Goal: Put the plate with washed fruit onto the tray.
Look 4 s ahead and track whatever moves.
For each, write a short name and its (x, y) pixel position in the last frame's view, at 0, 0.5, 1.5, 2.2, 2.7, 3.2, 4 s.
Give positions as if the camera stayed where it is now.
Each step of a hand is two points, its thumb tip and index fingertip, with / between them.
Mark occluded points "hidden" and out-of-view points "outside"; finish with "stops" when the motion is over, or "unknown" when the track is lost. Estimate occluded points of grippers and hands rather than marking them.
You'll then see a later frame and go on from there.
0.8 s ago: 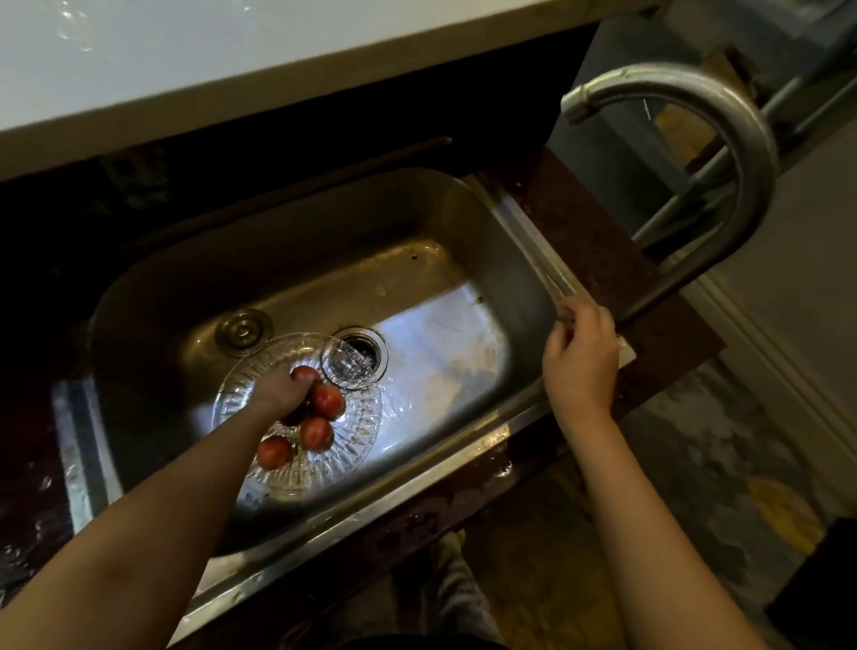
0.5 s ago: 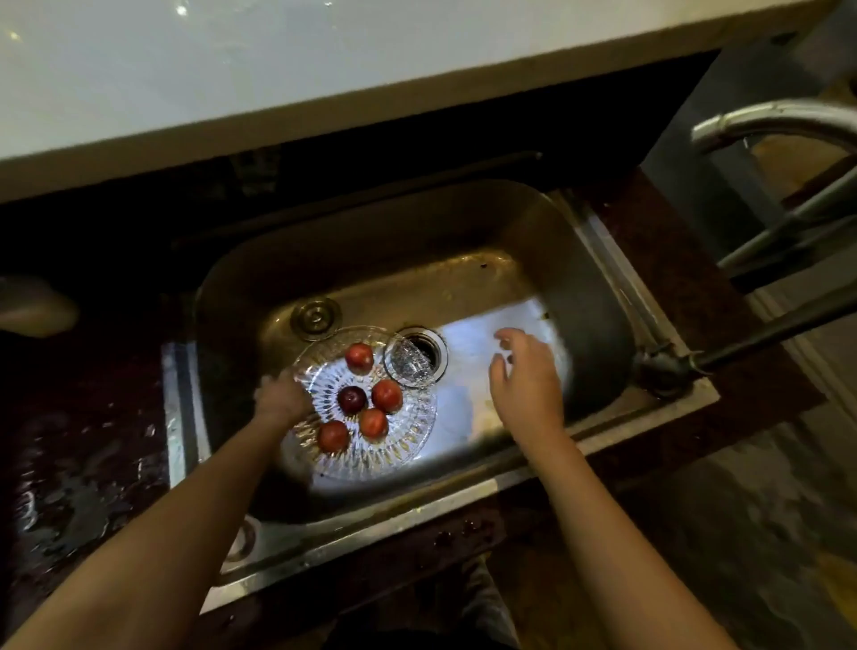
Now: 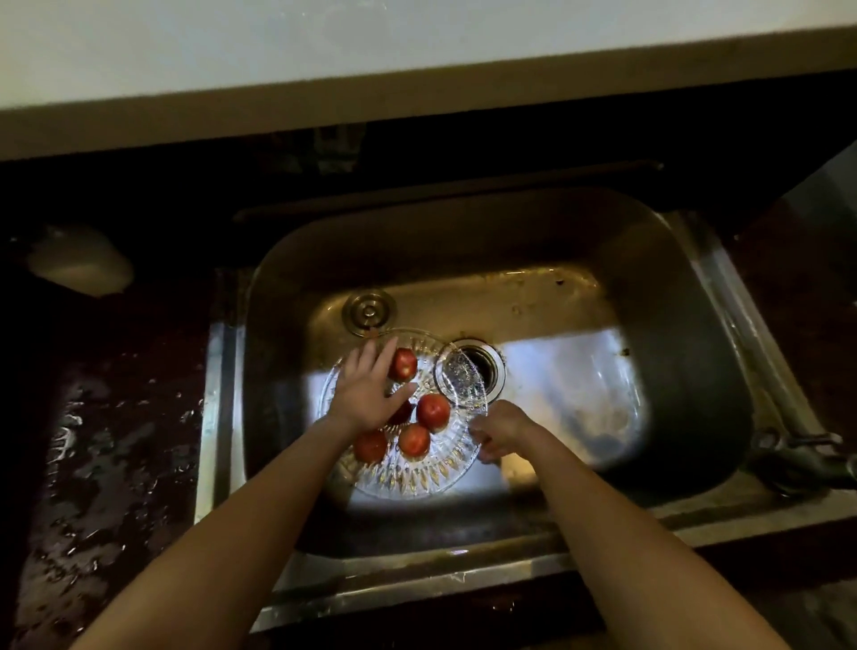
clear glass plate: (404, 413) (409, 408) (471, 360) (340, 382) outside outside outside
bunch of red fruits: (403, 414) (412, 404) (470, 353) (380, 333) outside outside outside
left hand: (416, 384)/(394, 334) (429, 417)/(418, 361) (481, 341)/(476, 293) (401, 360)/(391, 274) outside outside outside
right hand: (475, 431)/(477, 433) (478, 398)/(473, 412) (535, 281)/(528, 304) (497, 330)/(474, 374) (108, 396)/(72, 457) outside outside

